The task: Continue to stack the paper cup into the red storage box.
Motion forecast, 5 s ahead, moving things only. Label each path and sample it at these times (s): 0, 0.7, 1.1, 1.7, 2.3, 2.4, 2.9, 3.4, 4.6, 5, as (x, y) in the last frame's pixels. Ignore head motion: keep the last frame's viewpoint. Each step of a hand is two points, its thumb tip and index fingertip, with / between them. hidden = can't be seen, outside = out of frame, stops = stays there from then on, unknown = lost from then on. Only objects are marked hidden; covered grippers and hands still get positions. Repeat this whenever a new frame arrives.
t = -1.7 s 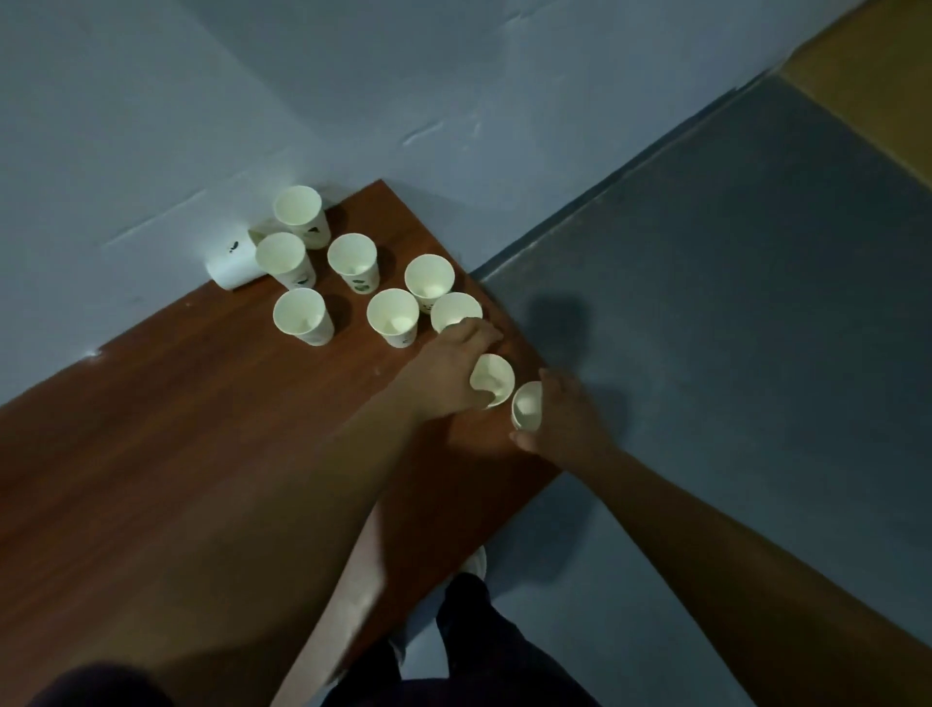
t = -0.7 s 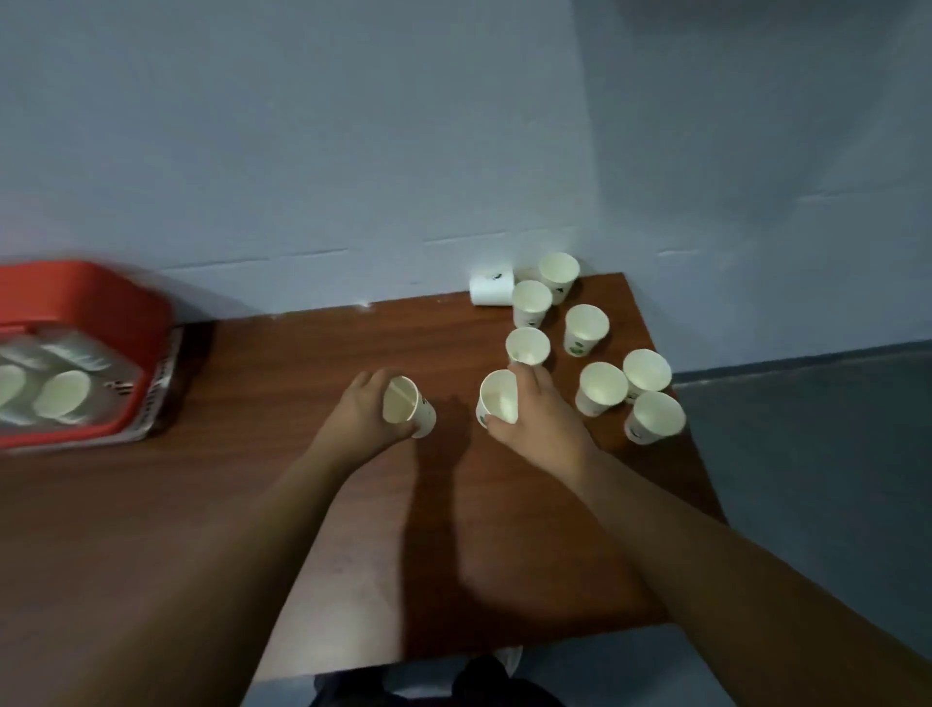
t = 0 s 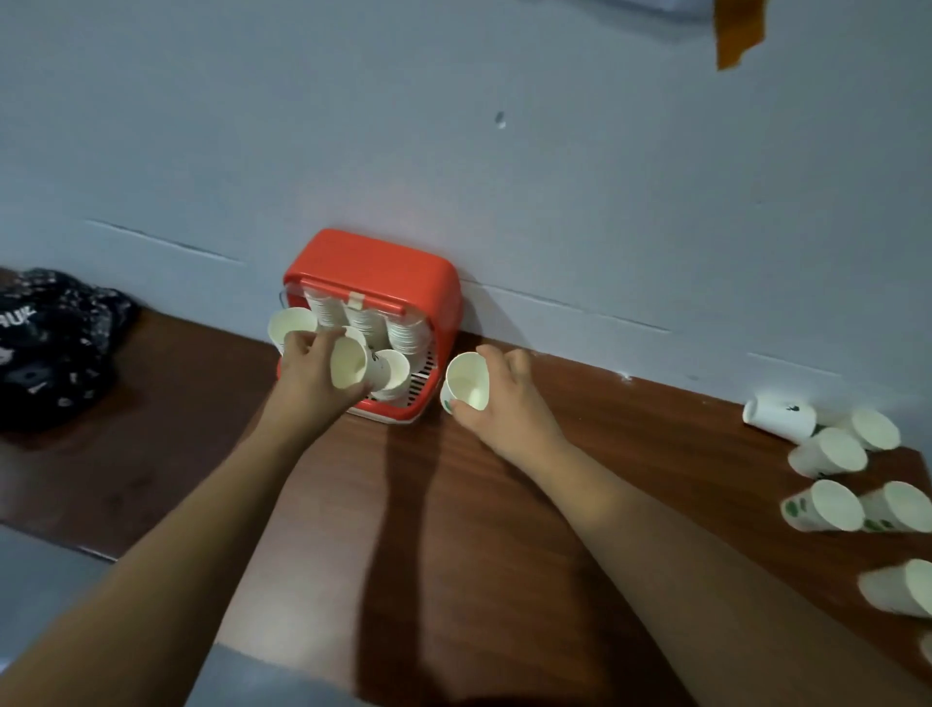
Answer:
white paper cup: (354, 363) (342, 334) (350, 348) (340, 345) stops
white paper cup: (465, 383) (365, 345) (371, 367) (387, 362) hidden hidden hidden hidden hidden hidden
white paper cup: (779, 417) (779, 417) (779, 417) (779, 417) (779, 417) (779, 417) (788, 425) (727, 406) (389, 352) (387, 368)
white paper cup with green print: (823, 507) (823, 507) (823, 507) (823, 507) (823, 507) (823, 507) (808, 497) (792, 481) (465, 374) (435, 346)
left hand: (369, 392)/(344, 336) (346, 361)/(336, 316) (338, 380)/(347, 330) (393, 392)/(387, 371) (752, 441)/(744, 407) (790, 443)/(784, 410) (771, 447)/(786, 414) (738, 430)/(719, 388) (391, 377)/(377, 327) (383, 397)/(373, 342)
right hand: (451, 406)/(476, 356) (358, 366)/(383, 318) (367, 395)/(385, 350) (457, 416)/(488, 381) (867, 492)/(905, 473) (869, 508)/(909, 487) (816, 509)/(835, 478) (807, 494)/(825, 464) (460, 378)/(477, 342) (427, 353)/(449, 318)

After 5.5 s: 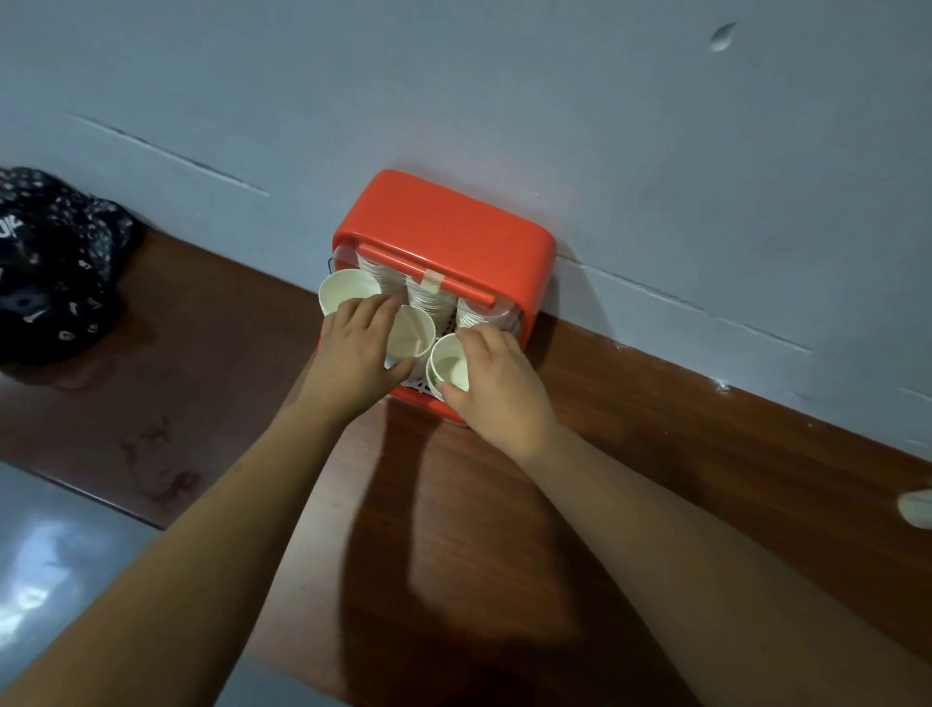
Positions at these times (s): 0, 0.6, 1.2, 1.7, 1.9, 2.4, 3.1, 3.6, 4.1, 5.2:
white paper cup: outside outside outside outside outside outside (890, 593) (559, 527) (397, 320) (412, 340)
white paper cup: outside outside outside outside outside outside outside (701, 524) (497, 339) (457, 364)
left hand: (414, 360)/(394, 311) (401, 377)/(384, 318) (496, 490)/(478, 462) (924, 690)/(889, 646) outside outside outside (603, 578)/(547, 510) (427, 351)/(371, 287) (420, 368)/(394, 311)
right hand: (443, 385)/(462, 338) (442, 392)/(465, 333) (631, 503)/(664, 464) outside outside outside outside (737, 597)/(768, 518) (491, 369)/(526, 324) (457, 397)/(481, 345)

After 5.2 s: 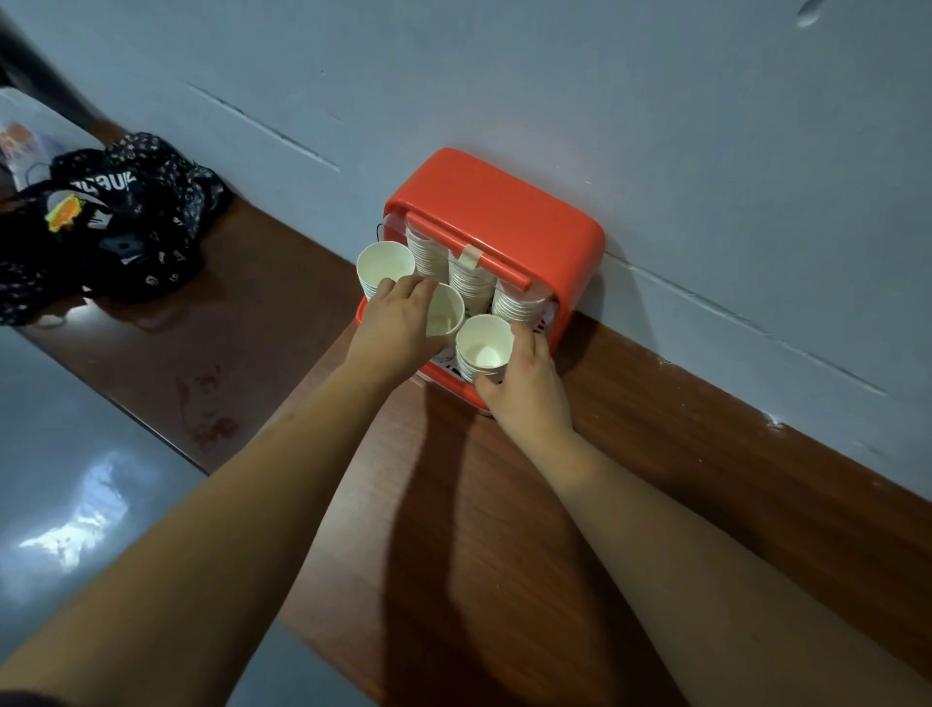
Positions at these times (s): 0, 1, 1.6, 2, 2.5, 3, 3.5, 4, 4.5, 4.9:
white paper cup: (441, 311) hidden hidden hidden (501, 363) hidden hidden hidden hidden hidden
white paper cup: outside outside outside outside (620, 473) (482, 316) (436, 303) stops
white paper cup with green print: outside outside outside outside (748, 527) (572, 440) (556, 366) (477, 336) (484, 342) (488, 343)
left hand: (446, 342)/(430, 283) outside outside outside (652, 517)/(614, 452) (508, 345)/(464, 294) (487, 378)/(472, 316) (429, 333)/(415, 289) (419, 346)/(413, 310) (575, 494)/(567, 462)
right hand: (478, 376)/(510, 329) outside outside outside (768, 581)/(810, 515) (566, 473)/(605, 412) (545, 382)/(581, 335) (467, 362)/(492, 309) (466, 377)/(512, 318) (742, 537)/(778, 502)

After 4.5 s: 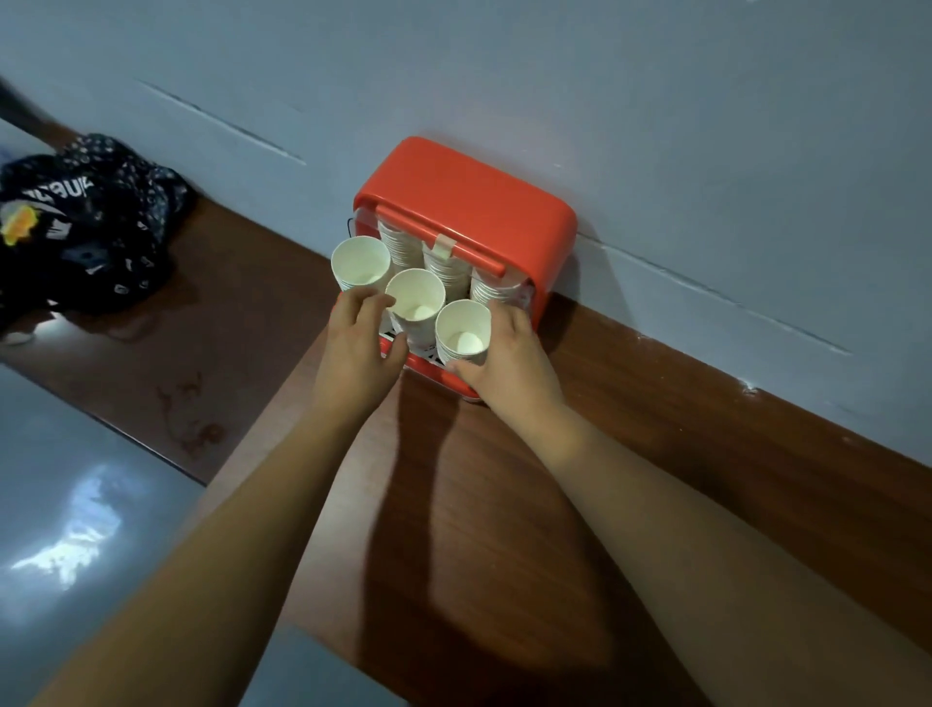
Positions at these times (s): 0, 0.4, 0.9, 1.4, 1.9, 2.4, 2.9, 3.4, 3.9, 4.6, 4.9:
white paper cup: outside outside outside outside outside outside (687, 414) (460, 302) (422, 299) (422, 301) (421, 293)
white paper cup: outside outside outside outside outside outside (777, 471) (564, 382) (529, 328) (476, 341) (477, 340)
left hand: (399, 339)/(390, 303) (561, 472)/(552, 442) outside outside outside outside (728, 472)/(708, 393) (470, 344)/(452, 264) (444, 330)/(452, 275) (417, 337)/(430, 290) (408, 324)/(412, 311)
right hand: (447, 366)/(489, 305) (720, 499)/(753, 463) outside outside outside outside (880, 563)/outside (548, 419)/(614, 357) (489, 343)/(552, 289) (440, 352)/(481, 302) (440, 350)/(482, 303)

